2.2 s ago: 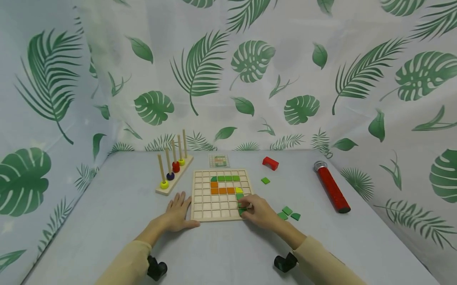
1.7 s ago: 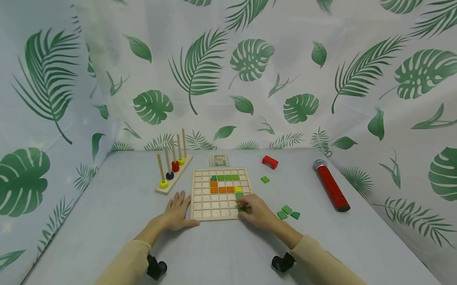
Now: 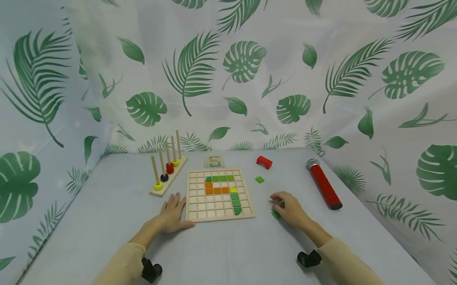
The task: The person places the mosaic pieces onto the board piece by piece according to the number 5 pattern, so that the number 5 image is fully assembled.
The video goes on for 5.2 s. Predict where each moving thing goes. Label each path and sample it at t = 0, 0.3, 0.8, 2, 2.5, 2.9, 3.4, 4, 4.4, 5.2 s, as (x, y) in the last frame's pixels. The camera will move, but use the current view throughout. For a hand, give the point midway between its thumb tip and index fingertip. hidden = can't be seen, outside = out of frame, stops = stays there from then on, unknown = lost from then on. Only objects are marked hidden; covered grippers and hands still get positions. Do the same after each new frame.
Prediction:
green square mosaic tile: (281, 208) (281, 208) (280, 205) (253, 204) (231, 211) stops
right hand: (278, 201) (286, 205) (288, 202) (261, 200) (240, 207) (236, 208) (236, 207) (242, 206) (255, 203) (281, 212)

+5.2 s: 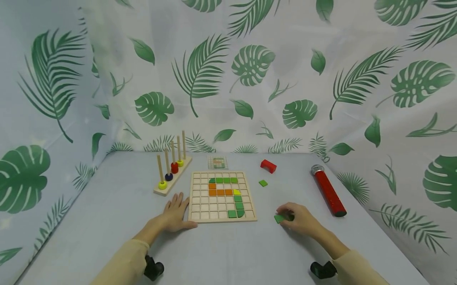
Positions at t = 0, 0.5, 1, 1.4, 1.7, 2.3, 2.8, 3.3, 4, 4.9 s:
green square mosaic tile: (279, 219) (278, 218) (272, 212) (256, 208) (239, 207) (224, 214) stops
right hand: (285, 216) (285, 216) (278, 211) (263, 206) (246, 206) (231, 213) (230, 213) (240, 206) (272, 209) (297, 218)

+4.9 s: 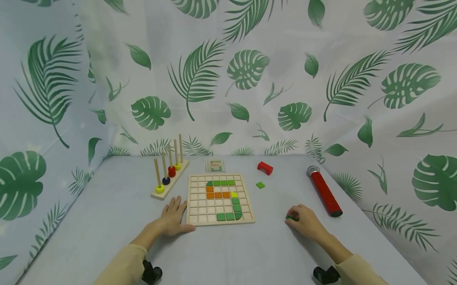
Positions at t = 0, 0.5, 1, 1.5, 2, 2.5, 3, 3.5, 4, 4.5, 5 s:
green quarter-circle mosaic tile: (290, 217) (290, 217) (289, 217) (276, 208) (262, 204) (243, 204) (225, 209) (213, 214) (212, 216) stops
right hand: (294, 218) (291, 217) (294, 217) (282, 208) (267, 204) (249, 205) (231, 210) (220, 214) (218, 216) (226, 202) (245, 190)

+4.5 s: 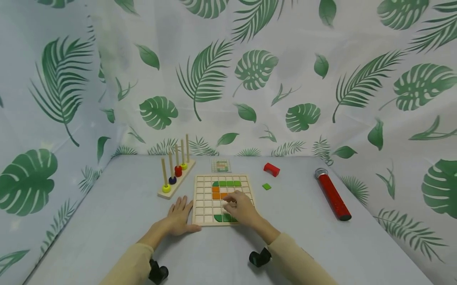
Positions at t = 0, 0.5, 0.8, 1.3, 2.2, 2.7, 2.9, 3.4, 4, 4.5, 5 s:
light green square mosaic tile: (266, 186) (266, 186) (267, 186) (267, 187) (266, 188) (268, 187) (263, 186) (244, 189) (223, 201) (217, 209) (217, 210)
right hand: (232, 203) (251, 191) (259, 188) (273, 187) (275, 188) (276, 188) (271, 187) (252, 189) (231, 200) (225, 208) (225, 209)

